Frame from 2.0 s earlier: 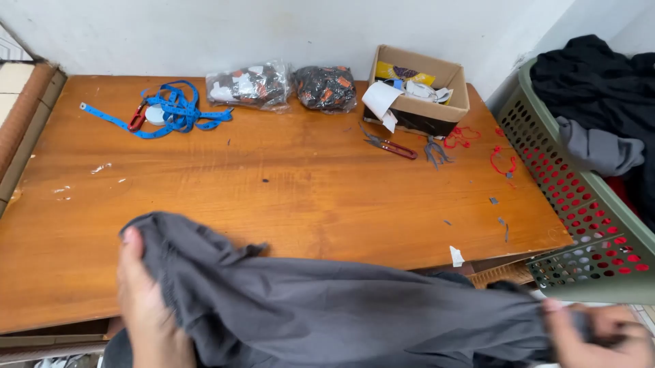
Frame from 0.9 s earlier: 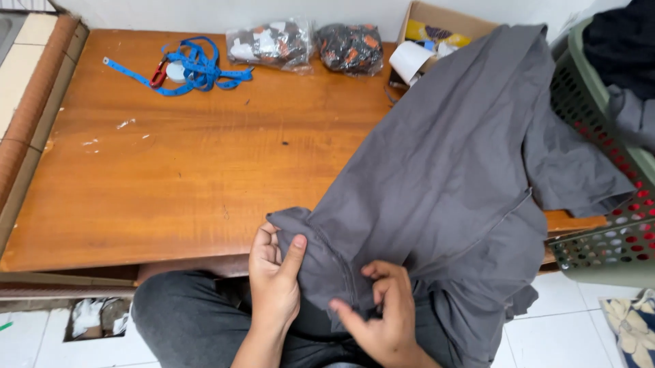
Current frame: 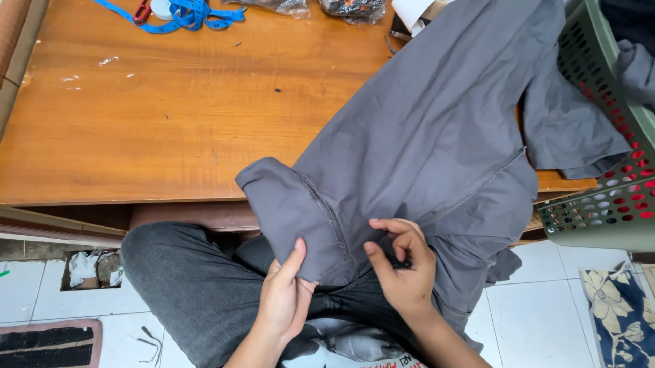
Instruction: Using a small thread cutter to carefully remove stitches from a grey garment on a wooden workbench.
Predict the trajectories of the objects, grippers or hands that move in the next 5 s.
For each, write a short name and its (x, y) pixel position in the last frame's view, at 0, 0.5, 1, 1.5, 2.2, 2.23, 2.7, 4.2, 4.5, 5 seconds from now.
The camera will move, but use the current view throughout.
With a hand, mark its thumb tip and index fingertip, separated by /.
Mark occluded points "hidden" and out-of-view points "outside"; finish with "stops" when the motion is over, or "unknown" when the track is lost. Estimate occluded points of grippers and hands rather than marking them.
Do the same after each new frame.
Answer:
grey garment: (440, 164) (449, 150) (424, 120) (442, 103) (445, 119) stops
black thread cutter: hidden hidden (446, 104) (380, 166) (372, 200) (370, 200) (361, 195) (365, 187) stops
left hand: (300, 242)/(309, 229) (329, 230)/(335, 206) (306, 114)/(309, 106) (337, 144)/(331, 121) (344, 157)/(339, 131) (344, 157)/(339, 131) (344, 157)/(339, 131) (349, 161)/(347, 153) (347, 157)/(345, 151) (348, 157)/(348, 161)
right hand: (371, 240)/(400, 262) (376, 213)/(393, 228) (438, 82)/(435, 98) (342, 158)/(382, 162) (379, 187)/(355, 209) (377, 186)/(355, 209) (369, 176)/(349, 205) (373, 168)/(354, 198) stops

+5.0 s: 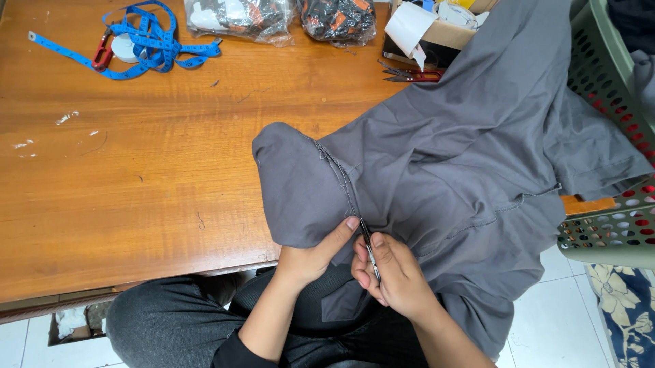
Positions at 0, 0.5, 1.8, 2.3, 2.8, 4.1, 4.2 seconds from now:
left hand: (350, 219)/(351, 222) (351, 220)/(343, 212) (349, 219)/(341, 209) (347, 216)/(336, 198) (348, 217)/(338, 209) (344, 212)/(337, 204) (344, 212)/(337, 204)

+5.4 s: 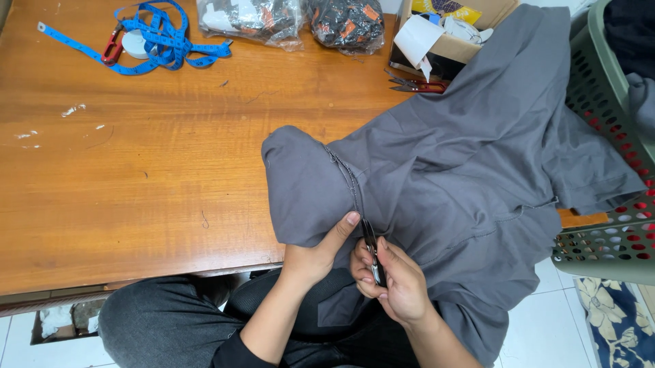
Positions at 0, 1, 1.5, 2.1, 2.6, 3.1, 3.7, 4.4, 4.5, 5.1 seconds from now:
left hand: (351, 214)/(345, 209) (355, 218)/(347, 225) (360, 223)/(352, 235) (356, 217)/(350, 219) (355, 217)/(344, 225) (356, 212)/(342, 212) (357, 219)/(345, 239) (353, 215)/(341, 231) stops

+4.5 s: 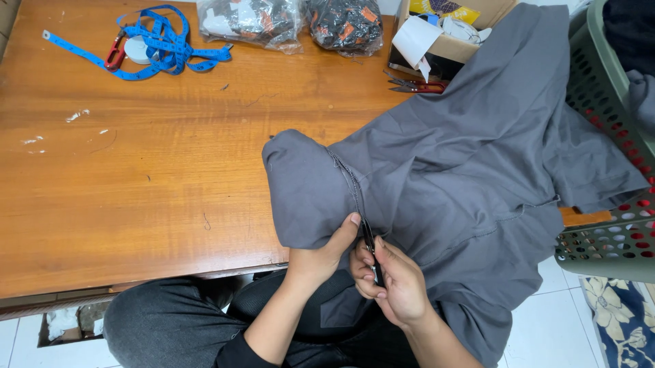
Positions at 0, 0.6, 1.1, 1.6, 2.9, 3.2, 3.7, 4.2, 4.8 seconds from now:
left hand: (353, 215)/(343, 227) (356, 217)/(344, 229) (356, 219)/(348, 242) (357, 221)/(346, 244) (360, 221)/(349, 239) (359, 220)/(343, 239) (360, 222)/(348, 241) (362, 223)/(359, 248) (367, 227)/(368, 254)

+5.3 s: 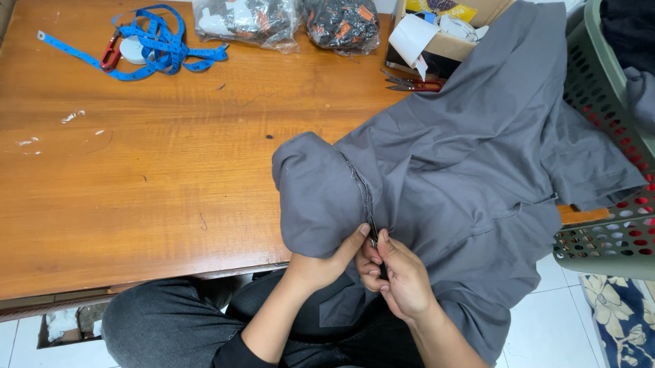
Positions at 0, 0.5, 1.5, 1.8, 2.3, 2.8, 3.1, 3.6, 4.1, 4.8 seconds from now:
left hand: (363, 225)/(350, 249) (356, 216)/(349, 223) (362, 219)/(364, 252) stops

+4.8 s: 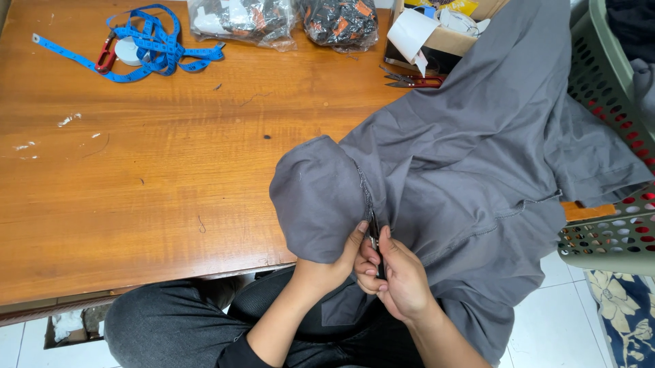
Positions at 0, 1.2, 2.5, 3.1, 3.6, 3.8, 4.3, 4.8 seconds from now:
grey garment: (461, 175) (462, 173) (460, 173) (461, 173) (468, 171) (468, 171) (474, 174) (477, 177)
black thread cutter: (377, 244) (381, 243) (399, 255) (593, 187) (389, 215) (392, 223) (391, 221) (426, 202)
left hand: (364, 226)/(366, 252) (359, 223)/(359, 236) (345, 219)/(344, 200) (342, 214)/(333, 189) (347, 213)/(340, 188) (351, 214)/(351, 197) (358, 210)/(353, 201) (353, 209)/(350, 199)
right hand: (386, 228)/(377, 263) (395, 226)/(381, 263) (364, 242)/(365, 242) (558, 164)/(557, 161) (355, 218)/(367, 192) (367, 210)/(369, 196) (365, 214)/(370, 199) (392, 199)/(390, 200)

